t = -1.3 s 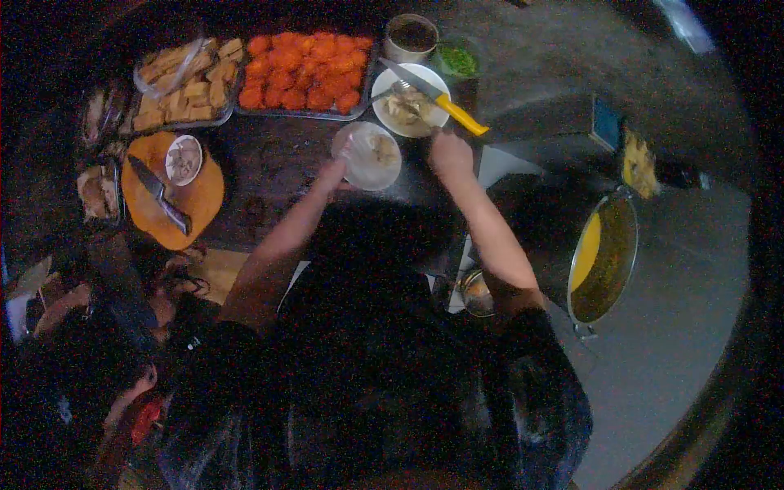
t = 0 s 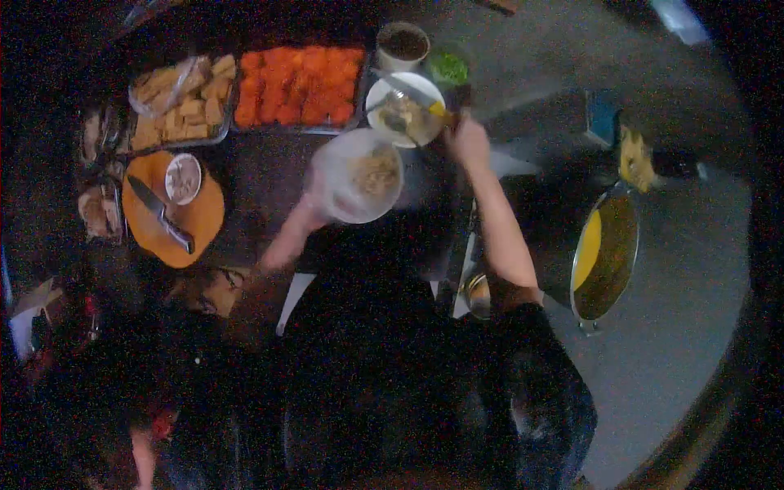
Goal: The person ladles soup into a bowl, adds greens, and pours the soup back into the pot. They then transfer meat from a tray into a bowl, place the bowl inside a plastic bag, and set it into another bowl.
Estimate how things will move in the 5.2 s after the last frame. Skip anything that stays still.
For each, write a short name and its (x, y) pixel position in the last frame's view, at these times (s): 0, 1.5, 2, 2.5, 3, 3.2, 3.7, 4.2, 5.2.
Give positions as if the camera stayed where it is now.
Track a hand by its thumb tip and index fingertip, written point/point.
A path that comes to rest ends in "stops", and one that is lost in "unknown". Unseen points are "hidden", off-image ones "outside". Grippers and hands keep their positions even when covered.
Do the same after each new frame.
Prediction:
white bowl with red pattern: (359, 176) (361, 82) (360, 87) (376, 81) (380, 81) (389, 73) (403, 116) (481, 149) (485, 76)
clear plastic bag: (355, 176) (356, 81) (355, 85) (373, 81) (376, 79) (385, 73) (401, 113) (480, 149) (484, 74)
long-handled metal ladle: hidden hidden hidden hidden hidden hidden (627, 214) (606, 244) (615, 255)
left hand: (341, 146)/(348, 151) (324, 64)/(328, 72) (320, 69)/(326, 76) (338, 66)/(345, 76) (342, 65)/(352, 79) (354, 61)/(361, 76) (384, 97)/(384, 94) (488, 128)/(465, 125) (487, 49)/(469, 59)
right hand: (444, 121)/(456, 116) (439, 60)/(440, 55) (455, 51)/(445, 49) (479, 66)/(475, 65) (486, 63)/(484, 60) (485, 60)/(485, 56) (601, 155)/(607, 156) (634, 235)/(631, 236) (647, 284)/(640, 283)

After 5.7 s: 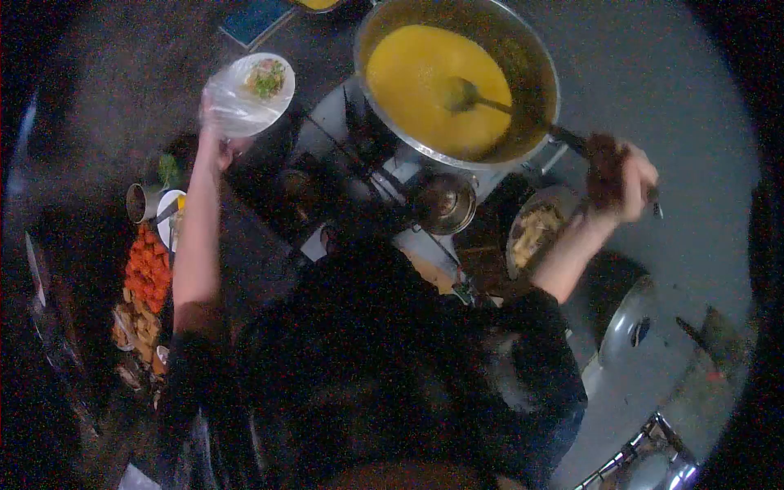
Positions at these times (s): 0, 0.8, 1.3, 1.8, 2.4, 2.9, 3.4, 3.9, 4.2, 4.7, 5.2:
white bowl with red pattern: (254, 94) (349, 65) (405, 39) (378, 27) (408, 36) (396, 24) (356, 52) (425, 37) (392, 44) (237, 240) (239, 307)
clear plastic bag: (249, 96) (345, 65) (400, 39) (374, 28) (406, 36) (390, 25) (353, 52) (421, 37) (383, 50) (228, 253) (231, 316)
long-handled metal ladle: (545, 127) (575, 133) (601, 147) (520, 107) (631, 143) (575, 135) (570, 129) (620, 137) (590, 105) (226, 204) hidden
left hand: (210, 92)/(236, 99) (308, 46)/(335, 64) (377, 30)/(385, 37) (338, 17)/(354, 28) (381, 32)/(390, 35) (345, 16)/(369, 25) (316, 35)/(333, 51) (401, 34)/(407, 34) (353, 44)/(373, 33) (197, 241)/(209, 217) (208, 314)/(220, 303)
right hand: (624, 159)/(626, 165) (690, 226)/(664, 234) (669, 425)/(657, 398) (588, 101)/(579, 113) (708, 375)/(690, 360) (677, 259)/(646, 244) (690, 248)/(664, 251) (707, 354)/(685, 349) (720, 310)/(693, 303) (271, 85)/(287, 79) (193, 322)/(198, 318)

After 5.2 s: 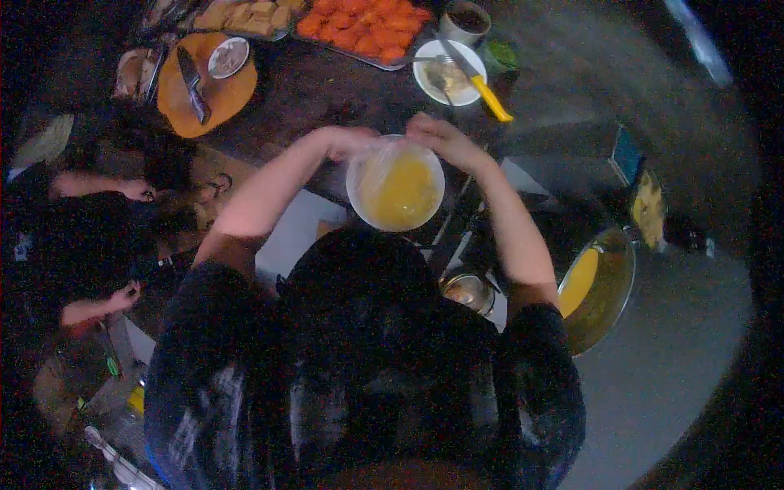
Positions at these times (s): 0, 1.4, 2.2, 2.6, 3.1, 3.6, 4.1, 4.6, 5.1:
white bowl with red pattern: (396, 184) (370, 155) stops
clear plastic bag: (394, 181) (364, 134) (369, 142) (363, 148) (375, 153) (338, 105) (324, 79) stops
left hand: (395, 145)/(394, 155) (357, 129)/(343, 93) (375, 137)/(380, 133) (374, 165)/(381, 158) (344, 137)/(364, 140) (322, 65)/(340, 75) (267, 65)/(299, 62) (394, 52)/(398, 32) (593, 92)/(586, 50)
right hand: (414, 134)/(407, 136) (360, 132)/(350, 119) (391, 122)/(388, 116) (355, 125)/(361, 127) (385, 143)/(378, 150) (354, 92)/(350, 73) (370, 94)/(368, 79) unknown

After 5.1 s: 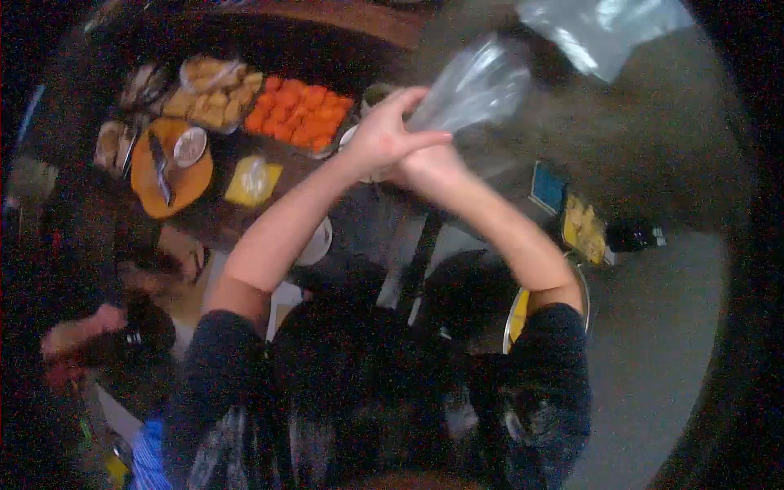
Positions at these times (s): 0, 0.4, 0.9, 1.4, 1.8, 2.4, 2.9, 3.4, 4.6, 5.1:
white bowl with red pattern: (311, 241) (311, 241) (311, 241) (311, 241) (311, 241) (363, 225) (345, 190) (336, 188) (336, 165) (321, 199)
clear plastic bag: (472, 88) (333, 221) (304, 243) (304, 236) (284, 184) (296, 174) (339, 175) (332, 181) (328, 155) (319, 196)
left hand: (434, 126)/(424, 92) (321, 197)/(317, 190) (284, 207)/(286, 198) (291, 211)/(294, 216) (238, 191)/(238, 183) (279, 192)/(277, 152) (361, 205)/(376, 171) (329, 219)/(328, 215) (309, 163)/(321, 166) (294, 188)/(299, 196)
right hand: (395, 155)/(395, 147) (359, 166)/(363, 120) (344, 198)/(334, 183) (288, 222)/(294, 220) (312, 163)/(325, 160) (384, 225)/(385, 213) (381, 198)/(387, 183) (360, 199)/(360, 198) (303, 158)/(318, 152) (383, 187)/(392, 185)

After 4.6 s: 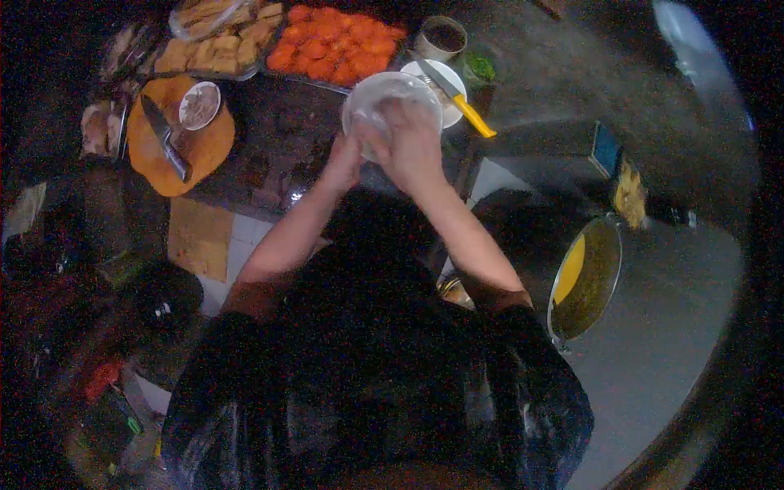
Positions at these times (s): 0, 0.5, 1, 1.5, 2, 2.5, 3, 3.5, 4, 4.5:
white bowl with red pattern: (391, 116) (366, 147) (393, 147) (396, 139) (393, 139) (393, 138) (392, 136) (387, 129) (402, 129) (388, 126)
clear plastic bag: (388, 113) (363, 146) (390, 145) (392, 139) (390, 139) (390, 138) (388, 136) (384, 130) (396, 130) (383, 127)
metal spoon: hidden (433, 123) (454, 118) (459, 115) (450, 120) (451, 110) (449, 103) (444, 112) (453, 120) (428, 139)
left hand: (360, 121)/(372, 119) (333, 141)/(337, 145) (374, 132)/(372, 149) (378, 123)/(378, 139) (371, 124)/(375, 139) (373, 122)/(373, 137) (369, 121)/(373, 136) (365, 112)/(366, 129) (383, 109)/(379, 126) (368, 108)/(369, 129)
right hand: (360, 127)/(378, 114) (440, 135)/(450, 133) (461, 149)/(465, 126) (467, 149)/(471, 126) (462, 146)/(461, 124) (464, 138)/(463, 114) (464, 131)/(460, 109) (460, 133)/(451, 112) (471, 154)/(464, 136) (451, 161)/(446, 143)

